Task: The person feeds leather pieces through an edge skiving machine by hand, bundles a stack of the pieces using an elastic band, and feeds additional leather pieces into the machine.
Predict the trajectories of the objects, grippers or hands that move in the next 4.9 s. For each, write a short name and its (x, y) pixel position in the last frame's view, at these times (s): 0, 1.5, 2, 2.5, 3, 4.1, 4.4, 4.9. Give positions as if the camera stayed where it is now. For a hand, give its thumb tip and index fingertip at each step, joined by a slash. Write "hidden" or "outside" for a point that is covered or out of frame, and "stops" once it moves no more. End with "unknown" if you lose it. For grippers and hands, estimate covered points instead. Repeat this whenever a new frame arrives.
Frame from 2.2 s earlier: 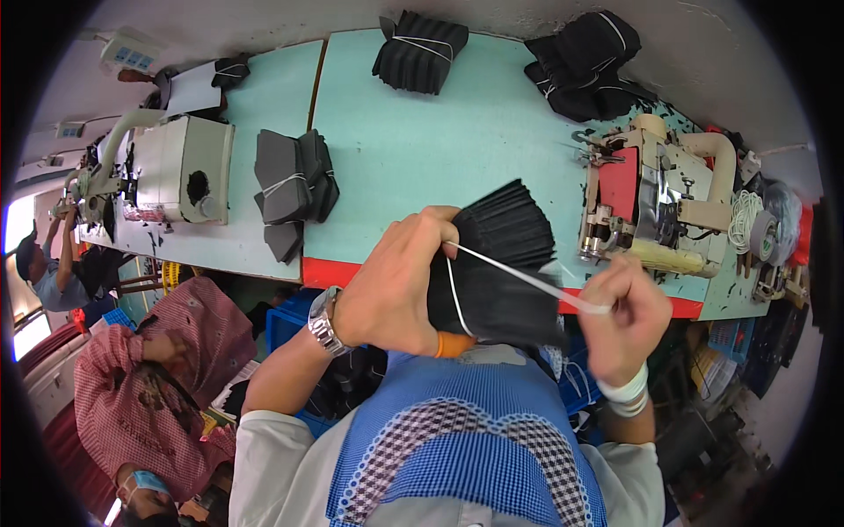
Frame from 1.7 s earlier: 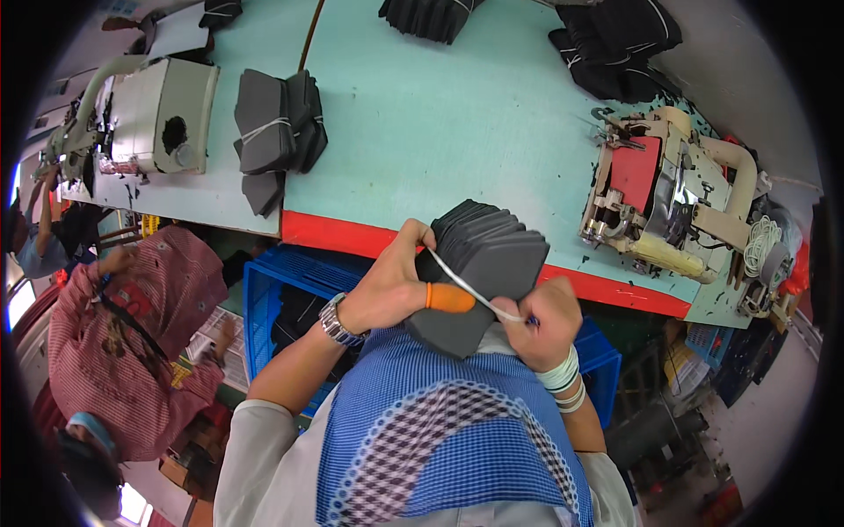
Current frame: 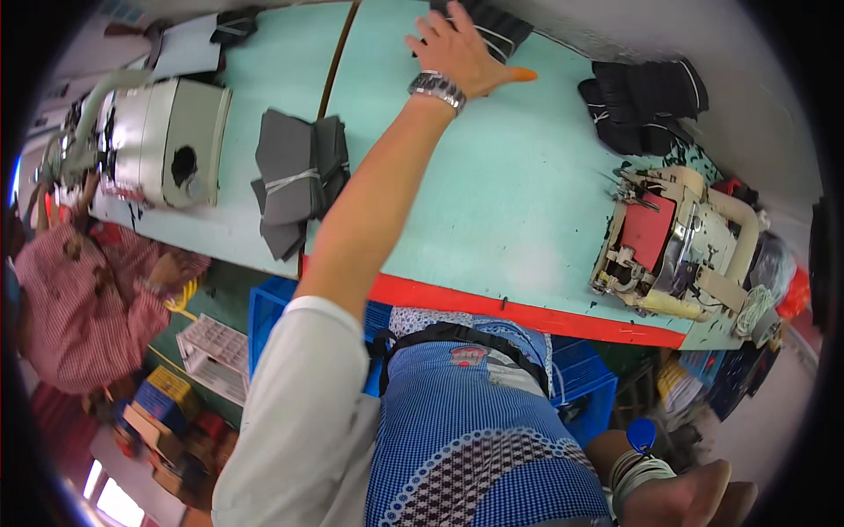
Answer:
stack of black leather pieces: (491, 29) (551, 467) (441, 468) (549, 466) (480, 485) (424, 496) (476, 339) (469, 292)
white elastic band: hidden (529, 447) (437, 467) (557, 464) (490, 464) hidden hidden hidden
left hand: (511, 68)/(456, 8) (500, 368)/(505, 296) (428, 340)/(467, 293) (517, 487)/(575, 400) (458, 477)/(510, 374) (377, 391)/(435, 330) (427, 293)/(451, 261) (420, 232)/(412, 214)

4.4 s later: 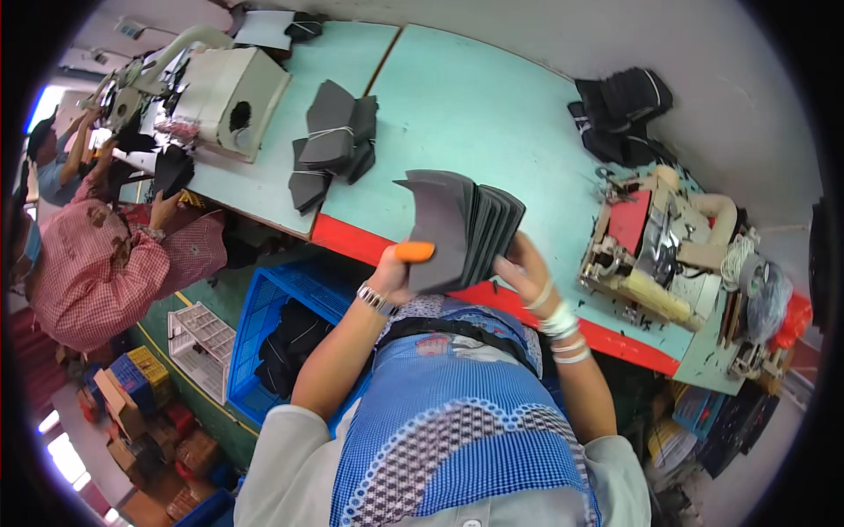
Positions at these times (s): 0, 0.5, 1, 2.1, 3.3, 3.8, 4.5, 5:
stack of black leather pieces: (459, 235) (450, 226) (440, 219) (425, 222) (408, 230) (403, 231) (397, 230) (390, 230)
left hand: (423, 244)/(448, 229) (424, 201)/(419, 195) (462, 220)/(394, 166) (437, 230)/(382, 173) (411, 222)/(361, 184) (409, 218)/(359, 198) (401, 224)/(359, 219) (393, 226)/(351, 216)
right hand: (494, 256)/(499, 221) (479, 219)/(480, 223) (475, 246)/(477, 227) (458, 239)/(462, 234) (447, 225)/(446, 219) (413, 243)/(436, 236) (451, 189)/(473, 143) (449, 198)/(462, 165)

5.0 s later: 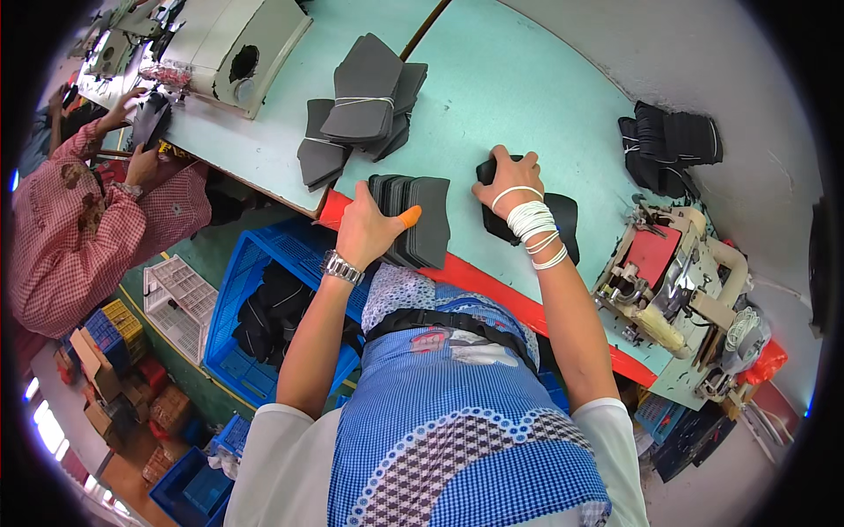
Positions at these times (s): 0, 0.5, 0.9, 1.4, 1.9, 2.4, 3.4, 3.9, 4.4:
stack of black leather pieces: (413, 219) (413, 222) (413, 220) (411, 222) (410, 222) (421, 219) (413, 219) (433, 224) (420, 221)
small pile of black leather pieces: (501, 198) (501, 194) (501, 194) (501, 194) (501, 194) (501, 194) (501, 194) (485, 172) (498, 206)
small pile of black leather pieces: (563, 224) (563, 224) (563, 224) (553, 235) (558, 244) (567, 240) stops
left hand: (418, 215)/(367, 196) (383, 213)/(400, 198) (421, 206)/(415, 198) (413, 209)/(405, 195) (414, 209)/(401, 194) (423, 201)/(408, 204) (415, 201)/(422, 186) (450, 213)/(445, 193) (416, 192)/(444, 193)
right hand: (480, 190)/(499, 157) (427, 211)/(447, 213) (441, 215)/(448, 217) (530, 245)/(561, 190) (543, 235)/(549, 199) (423, 231)/(447, 205) (453, 223)/(466, 188) (454, 170)/(499, 130) (486, 188)/(507, 157)

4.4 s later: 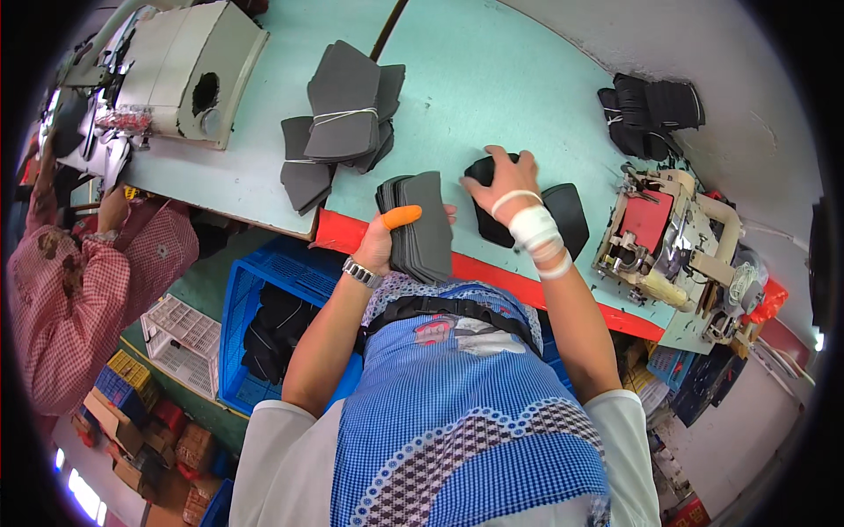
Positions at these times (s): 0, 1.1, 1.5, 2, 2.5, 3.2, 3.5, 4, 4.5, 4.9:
stack of black leather pieces: (419, 227) (472, 233) (450, 222) (494, 226) (524, 204) (544, 253) (541, 323) (610, 340) (638, 312) (632, 302)
small pile of black leather pieces: (493, 198) (556, 192) stops
small pile of black leather pieces: (567, 219) (567, 219) (567, 219) (549, 213) hidden hidden hidden hidden hidden hidden
left hand: (411, 199)/(438, 193) (473, 196)/(481, 199) (466, 190)/(446, 185) (510, 201)/(503, 187) (524, 196)/(508, 188) (531, 251)/(520, 184) (564, 335)/(586, 261) (634, 351)/(634, 315) (664, 302)/(656, 282) (646, 277)/(635, 267)
right hand: (478, 180)/(494, 147) (496, 260)/(508, 227) (493, 224)/(514, 204) (548, 220)/(546, 219) (540, 208)/(549, 228) (557, 282)/(529, 242) (564, 336)/(523, 289) (615, 348)/(584, 314) (637, 330)/(629, 302) (639, 312)/(628, 306)

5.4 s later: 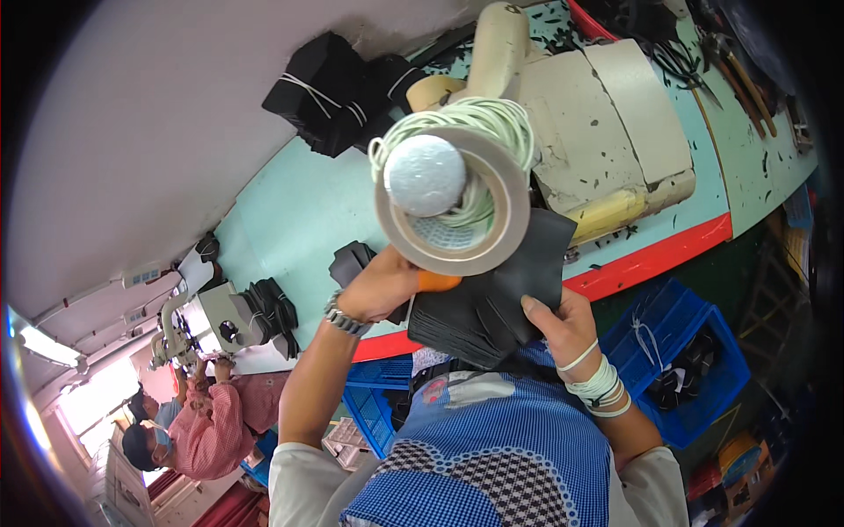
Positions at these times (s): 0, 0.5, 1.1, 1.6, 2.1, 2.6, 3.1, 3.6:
stack of black leather pieces: (491, 292) (499, 287) (503, 283) (511, 288) (508, 284) (504, 284) (511, 288) (518, 281)
left hand: (456, 276)/(461, 243) (445, 262)/(435, 266) (438, 270)/(435, 275) (438, 258)/(441, 262) (447, 252)/(438, 250) (445, 246)/(442, 256) (446, 262)/(456, 266) (443, 267)/(448, 267)
right hand: (526, 300)/(515, 293) (528, 299)/(518, 288) (531, 303)/(527, 286) (538, 304)/(549, 270) (535, 312)/(541, 279) (535, 311)/(548, 268) (540, 314)/(553, 270) (544, 315)/(566, 265)

